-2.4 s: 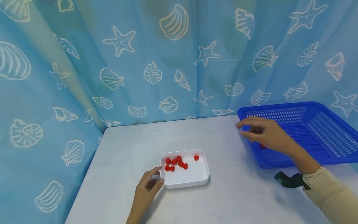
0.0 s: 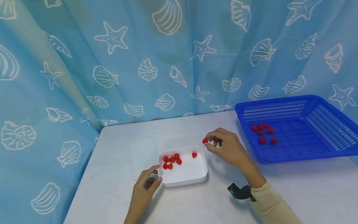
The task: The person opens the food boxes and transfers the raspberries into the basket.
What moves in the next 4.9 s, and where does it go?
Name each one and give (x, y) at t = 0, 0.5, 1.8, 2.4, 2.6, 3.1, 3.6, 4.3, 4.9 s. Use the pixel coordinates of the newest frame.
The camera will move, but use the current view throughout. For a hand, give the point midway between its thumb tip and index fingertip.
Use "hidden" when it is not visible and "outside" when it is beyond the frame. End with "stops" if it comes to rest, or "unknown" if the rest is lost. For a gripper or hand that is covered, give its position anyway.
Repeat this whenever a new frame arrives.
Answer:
red raspberry: (205, 141) (242, 125) hidden (279, 138) stops
right hand: (207, 142) (243, 127) (270, 123) (240, 132) (232, 135) (210, 143) (192, 154) (182, 161) (182, 160)

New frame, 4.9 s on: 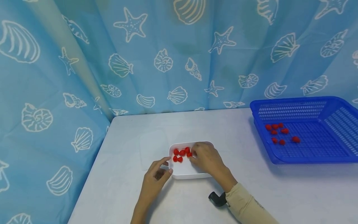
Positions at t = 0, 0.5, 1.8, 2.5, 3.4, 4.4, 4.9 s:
red raspberry: (190, 155) (202, 145) (288, 100) (289, 116) (288, 125) stops
right hand: (193, 155) (206, 146) (287, 103) (288, 119) (288, 119) (250, 130) (215, 147)

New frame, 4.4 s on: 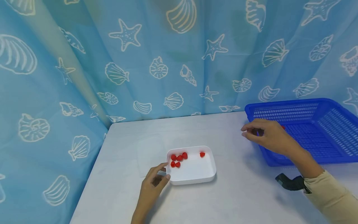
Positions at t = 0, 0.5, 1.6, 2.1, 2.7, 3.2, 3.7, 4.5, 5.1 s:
red raspberry: (202, 154) (202, 154) (202, 154) (202, 154) (201, 155) (202, 153) (222, 146) (262, 133) (288, 130)
right hand: (244, 133) (211, 151) (203, 152) (205, 152) (203, 154) (206, 154) (226, 147) (265, 136) (287, 130)

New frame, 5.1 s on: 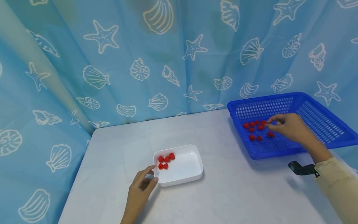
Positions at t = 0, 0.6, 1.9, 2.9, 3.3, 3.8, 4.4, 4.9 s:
red raspberry: (267, 124) (270, 130) (271, 148) stops
red raspberry: (172, 156) (172, 156) (172, 156) (172, 156) (172, 156) (172, 156) (173, 155) (190, 148)
right hand: (266, 125) (270, 129) (217, 140) (181, 155) (177, 155) (175, 156) (176, 156) (194, 149)

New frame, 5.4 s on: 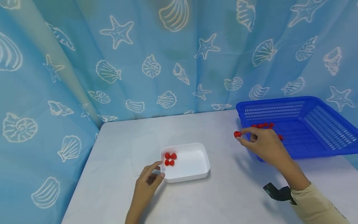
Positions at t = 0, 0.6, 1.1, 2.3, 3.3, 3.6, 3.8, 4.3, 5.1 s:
red raspberry: (237, 134) (272, 131) (283, 130) (276, 140) stops
right hand: (238, 137) (273, 133) (282, 133) (276, 131) (230, 135) (217, 140) (208, 144) (190, 151) (181, 155)

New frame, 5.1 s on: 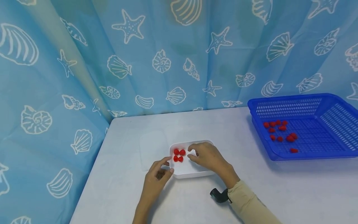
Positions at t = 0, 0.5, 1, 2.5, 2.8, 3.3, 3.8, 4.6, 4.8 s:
red raspberry: (182, 152) (182, 152) (183, 152) (195, 147) (206, 143) (225, 132) (254, 126) (287, 124) (288, 128)
right hand: (191, 152) (188, 150) (186, 150) (198, 147) (208, 143) (226, 133) (255, 128) (285, 125) (287, 128)

